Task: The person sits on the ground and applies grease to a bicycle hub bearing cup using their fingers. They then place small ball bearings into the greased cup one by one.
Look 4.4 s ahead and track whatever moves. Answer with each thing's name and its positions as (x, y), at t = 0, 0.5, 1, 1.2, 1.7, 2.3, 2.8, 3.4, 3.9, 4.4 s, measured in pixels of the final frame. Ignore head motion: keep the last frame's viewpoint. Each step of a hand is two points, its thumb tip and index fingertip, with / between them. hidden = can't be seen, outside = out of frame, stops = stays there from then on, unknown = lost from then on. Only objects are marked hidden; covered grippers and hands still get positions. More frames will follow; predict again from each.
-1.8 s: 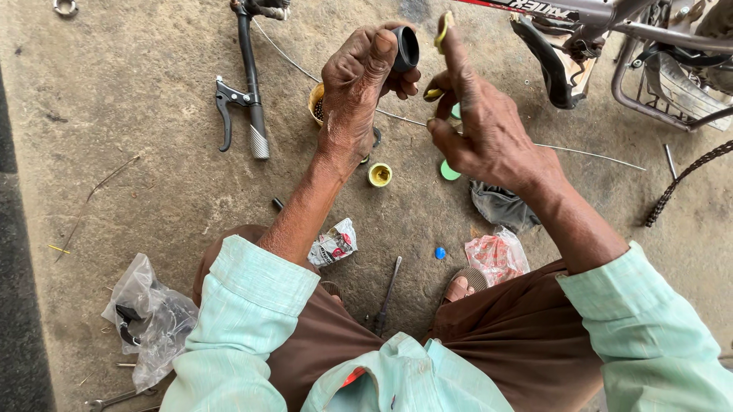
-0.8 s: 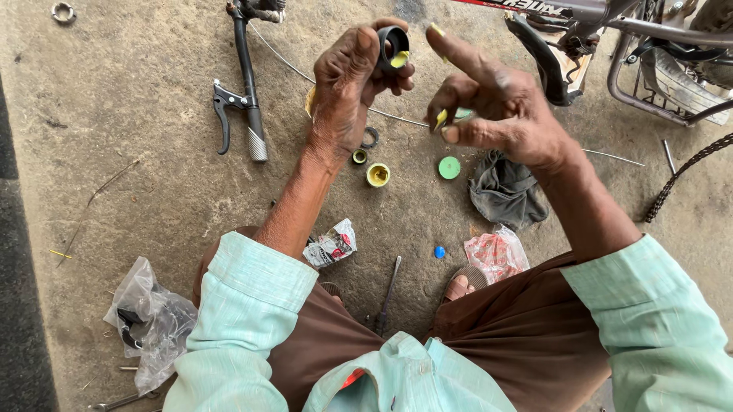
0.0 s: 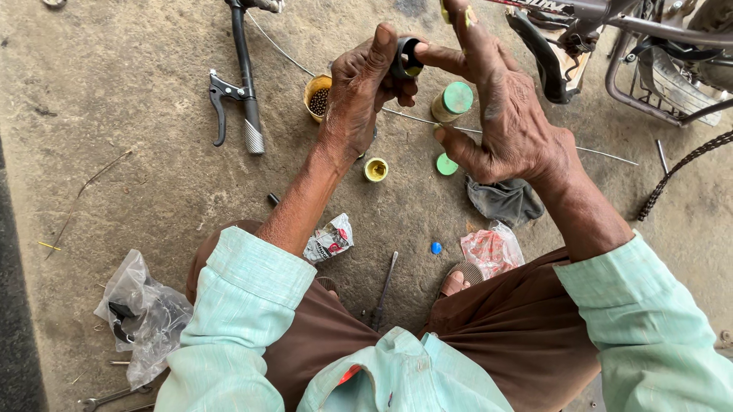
black bearing cup: (408, 57) (412, 52) (412, 40) (403, 41) (404, 37) (406, 41) (399, 36) (398, 43) (403, 46) (407, 43)
left hand: (380, 43)/(417, 53) (391, 51)/(416, 38) (399, 56)/(402, 19) (393, 52)/(394, 17) (391, 51)/(392, 14) (389, 53)/(391, 23) (388, 54)/(389, 19) (388, 57)/(391, 24) (372, 49)/(399, 30) (386, 56)/(399, 24)
right hand: (448, 125)/(476, 20) (424, 132)/(460, 25) (435, 121)/(505, 11) (423, 128)/(466, 30) (431, 141)/(426, 17) (426, 137)/(415, 55) (514, 80)/outside (425, 135)/(445, 48) (471, 127)/(442, 111) (448, 142)/(430, 123)

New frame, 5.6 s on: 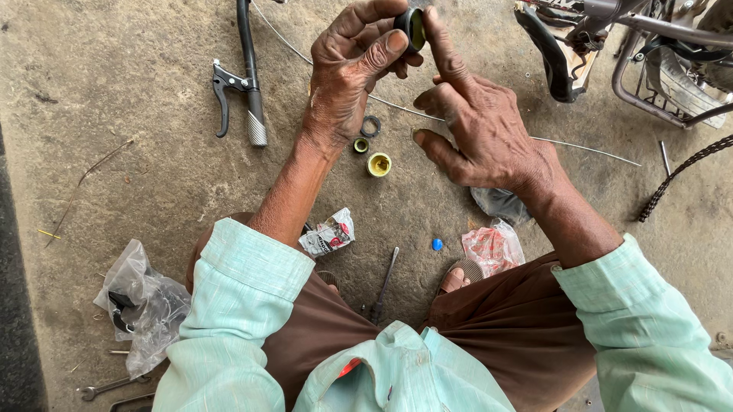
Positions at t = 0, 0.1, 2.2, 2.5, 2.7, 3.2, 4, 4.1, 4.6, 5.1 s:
black bearing cup: (411, 29) (409, 29) hidden hidden hidden hidden (419, 44) (418, 46) (435, 57) (434, 35)
right hand: (423, 130)/(430, 103) (419, 133)/(430, 106) (383, 170)/(383, 158) (385, 168)/(384, 159) (392, 168)/(391, 154) (484, 63)/(481, 73) (503, 95)/(458, 65) (502, 94)/(468, 63) (473, 103)/(441, 48) (473, 132)/(453, 59)

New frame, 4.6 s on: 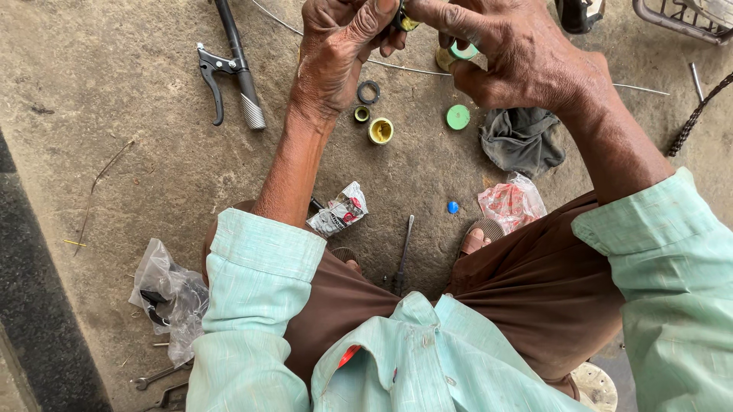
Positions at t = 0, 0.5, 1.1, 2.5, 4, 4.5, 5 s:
black bearing cup: (404, 16) outside outside (396, 12) outside outside outside
left hand: (384, 9)/(396, 12) (371, 5)/outside (383, 7)/outside (368, 1)/outside (365, 5)/outside (371, 15)/outside (376, 14)/outside
right hand: (457, 63)/(408, 5) (456, 96)/(424, 16) (451, 68)/(429, 3) (468, 47)/(412, 9) (471, 58)/(453, 11) (440, 73)/outside (461, 64)/(421, 17)

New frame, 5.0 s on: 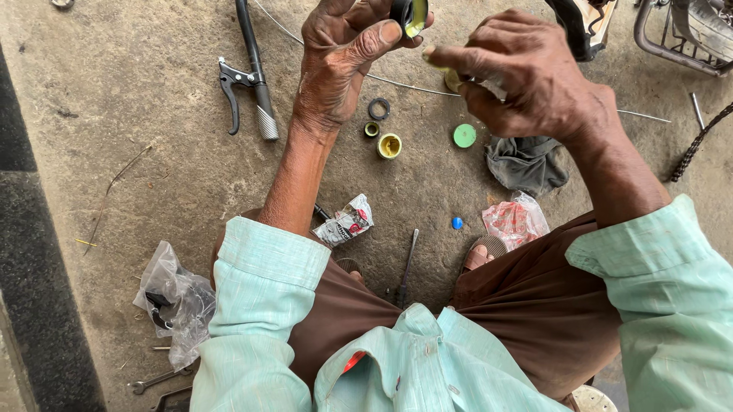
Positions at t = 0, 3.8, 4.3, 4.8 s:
black bearing cup: (410, 16) (366, 138) stops
small open grease jar: (389, 145) (372, 135) (402, 51) (380, 65)
left hand: (388, 33)/outside (374, 154)/(366, 120) (411, 82)/(389, 43) (392, 91)/(369, 47)

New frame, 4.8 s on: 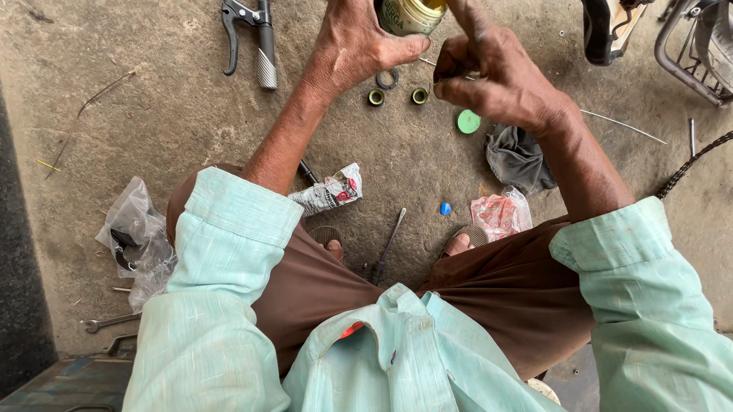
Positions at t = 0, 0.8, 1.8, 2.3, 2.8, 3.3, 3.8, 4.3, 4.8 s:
small open grease jar: (410, 13) (398, 11) (425, 44) (391, 94) (432, 87) outside outside (521, 6) (422, 157)
dark grey rag: (519, 157) (519, 157) (519, 157) (519, 157) (519, 157) (519, 157) (519, 157) (519, 157) (548, 127)
left hand: (418, 46)/outside (398, 55)/(390, 10) (461, 61)/outside (412, 77)/(418, 9) (423, 75)/outside (425, 40)/outside (468, 57)/outside (426, 58)/outside (401, 172)/(421, 139)
right hand: (447, 88)/outside (502, 90)/(462, 41) (490, 77)/outside (488, 94)/(439, 51) (456, 110)/(444, 7) (527, 24)/outside (501, 26)/outside (536, 55)/(567, 12) (514, 161)/(510, 127)

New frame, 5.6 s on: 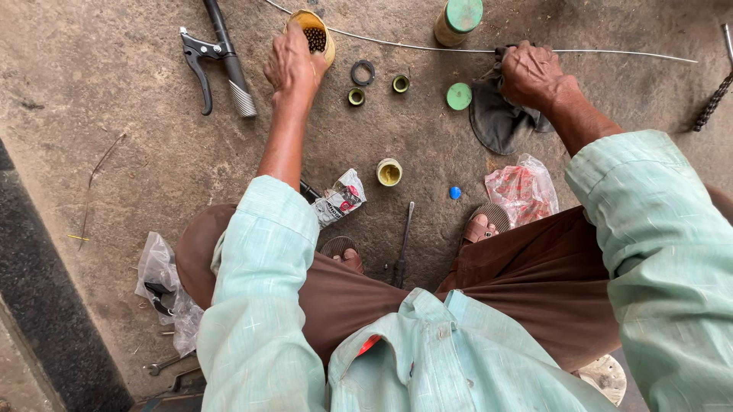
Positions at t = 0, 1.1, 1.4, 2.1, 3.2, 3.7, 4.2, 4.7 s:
yellow ball bearing container: (313, 40) (426, 1) outside outside (392, 32) (301, 48) stops
left hand: (312, 57)/(298, 29) outside outside (438, 8)/outside (403, 43)/(371, 19) (318, 52)/(294, 51) (376, 96)/(349, 70) (372, 85)/(353, 65)
right hand: (516, 77)/(522, 70) outside outside outside outside unknown

